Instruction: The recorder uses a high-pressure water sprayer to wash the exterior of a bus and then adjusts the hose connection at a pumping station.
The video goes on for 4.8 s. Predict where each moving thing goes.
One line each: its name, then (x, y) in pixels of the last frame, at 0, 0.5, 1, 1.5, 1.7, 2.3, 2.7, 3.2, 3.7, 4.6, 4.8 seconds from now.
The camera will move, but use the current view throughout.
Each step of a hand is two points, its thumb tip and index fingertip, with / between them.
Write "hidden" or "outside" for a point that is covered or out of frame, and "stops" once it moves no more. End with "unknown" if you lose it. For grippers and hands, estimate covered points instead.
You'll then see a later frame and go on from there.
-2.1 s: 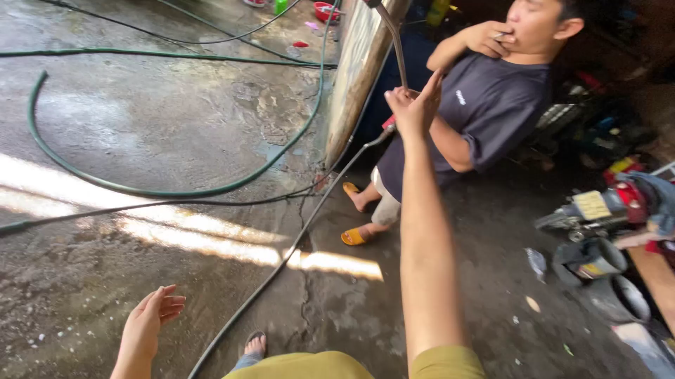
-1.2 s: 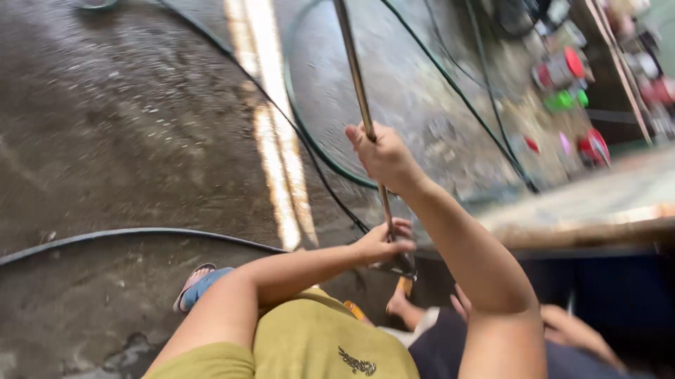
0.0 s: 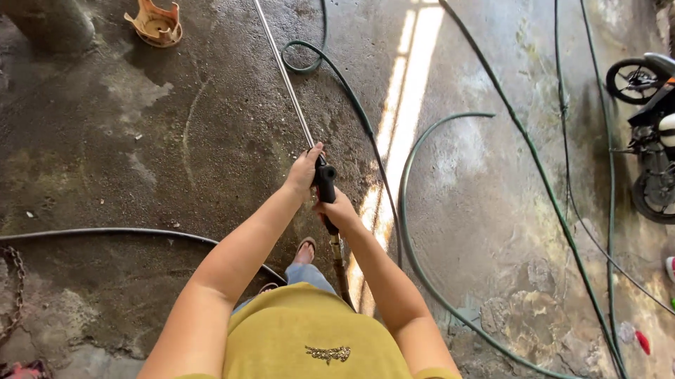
pressure washer spray gun: (317, 158) (347, 86) (324, 11) outside outside outside outside outside outside outside outside
black high-pressure hose: (132, 232) (127, 217) (122, 203) (323, 107) (315, 82) outside outside outside hidden hidden hidden
left hand: (320, 145)/(322, 155) (351, 78)/(353, 89) (354, 35)/(313, 21) outside outside outside outside outside outside outside outside
right hand: (314, 209)/(316, 195) (348, 132)/(350, 122) (328, 57)/(329, 52) outside outside outside outside outside outside outside outside

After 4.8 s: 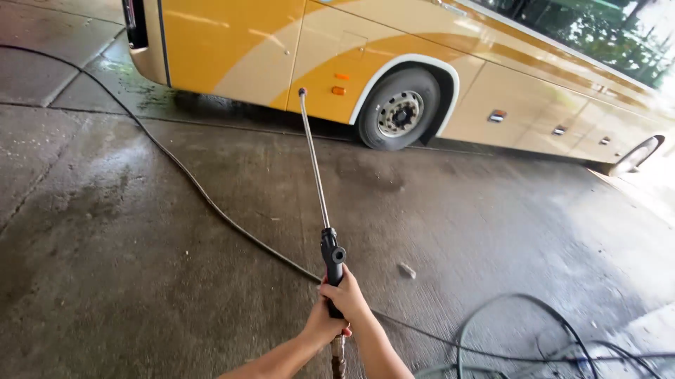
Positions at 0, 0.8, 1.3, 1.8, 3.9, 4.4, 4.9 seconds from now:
pressure washer spray gun: (328, 234) (263, 133) (220, 87) (181, 83) hidden hidden (185, 131)
black high-pressure hose: hidden hidden hidden hidden (108, 132) (99, 92) outside
left hand: (350, 317)/(342, 287) (288, 184)/(281, 174) (234, 136)/(231, 127) (198, 125)/(197, 120) unknown
right hand: (320, 284)/(327, 272) (263, 164)/(266, 156) (213, 115)/(217, 108) (177, 105)/(179, 97) (170, 140)/(170, 146) (154, 73)/(163, 79) outside

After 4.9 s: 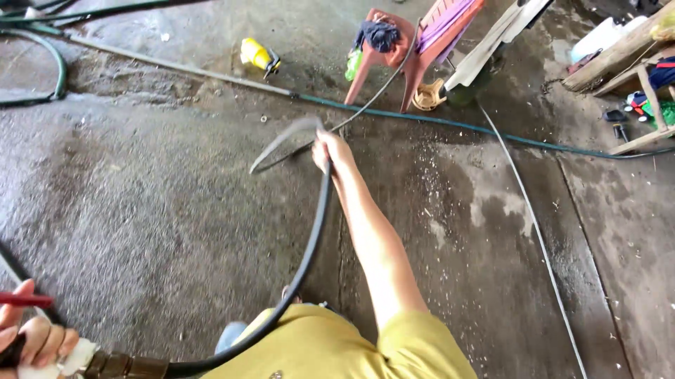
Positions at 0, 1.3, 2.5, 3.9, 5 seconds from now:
pressure washer spray gun: (26, 337) outside outside outside outside
black high-pressure hose: (314, 237) outside outside outside (530, 40)
left hand: outside/(24, 261) outside outside outside (648, 32)/(646, 37)
right hand: (316, 133)/(323, 143) outside outside outside (529, 50)/(525, 55)

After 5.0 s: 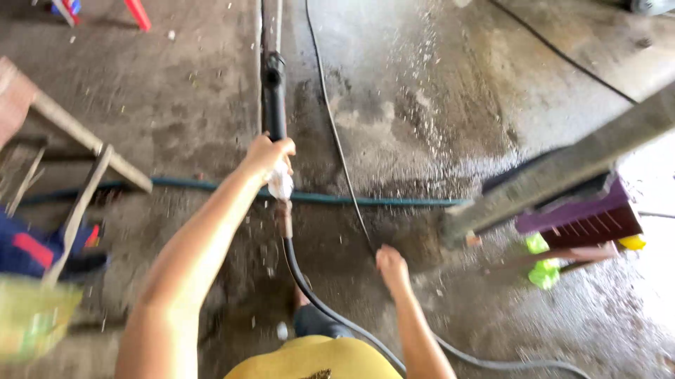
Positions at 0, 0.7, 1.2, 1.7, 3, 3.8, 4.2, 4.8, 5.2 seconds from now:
pressure washer spray gun: (274, 65) outside outside outside outside outside outside outside outside
black high-pressure hose: (343, 321) (245, 99) (243, 0) outside outside outside outside outside outside
left hand: (292, 149)/(287, 150) (266, 26)/(264, 28) outside outside outside outside outside outside outside
right hand: (380, 255)/(382, 249) outside outside outside outside outside outside outside outside

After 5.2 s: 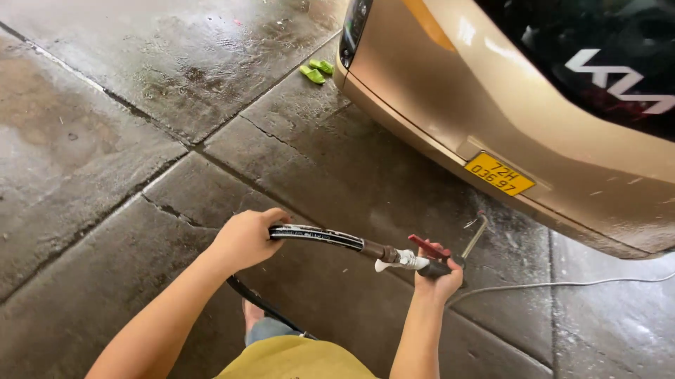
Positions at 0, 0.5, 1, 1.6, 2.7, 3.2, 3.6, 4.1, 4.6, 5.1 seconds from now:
pressure washer spray gun: (456, 263) (305, 110) (260, 28) outside outside outside outside outside outside outside
black high-pressure hose: (274, 232) (120, 100) outside outside outside outside outside outside outside outside
left hand: (281, 237)/(284, 222) (138, 104)/(139, 96) outside/(120, 1) outside outside outside outside outside outside outside
right hand: (450, 259)/(447, 252) (298, 106)/(294, 106) (256, 23)/(254, 23) outside outside outside outside outside outside outside

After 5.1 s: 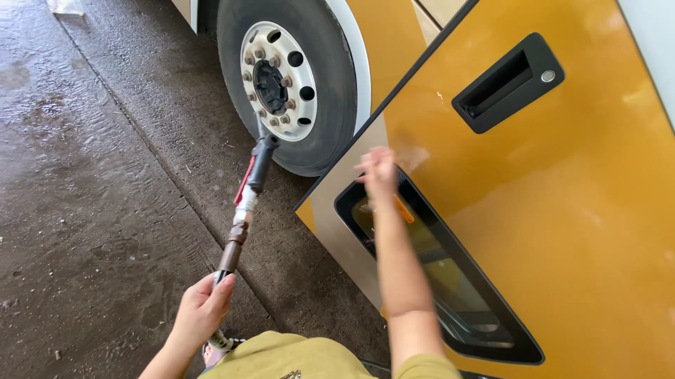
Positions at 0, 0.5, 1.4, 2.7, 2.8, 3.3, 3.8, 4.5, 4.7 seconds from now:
pressure washer spray gun: (266, 147) (279, 175) outside hidden hidden hidden hidden hidden hidden
black high-pressure hose: (216, 311) (230, 349) outside outside outside outside outside outside outside
left hand: (228, 279)/(229, 292) (250, 335)/(245, 340) outside outside outside outside outside outside outside
right hand: (369, 155)/(370, 147) (265, 192)/(262, 190) outside unknown

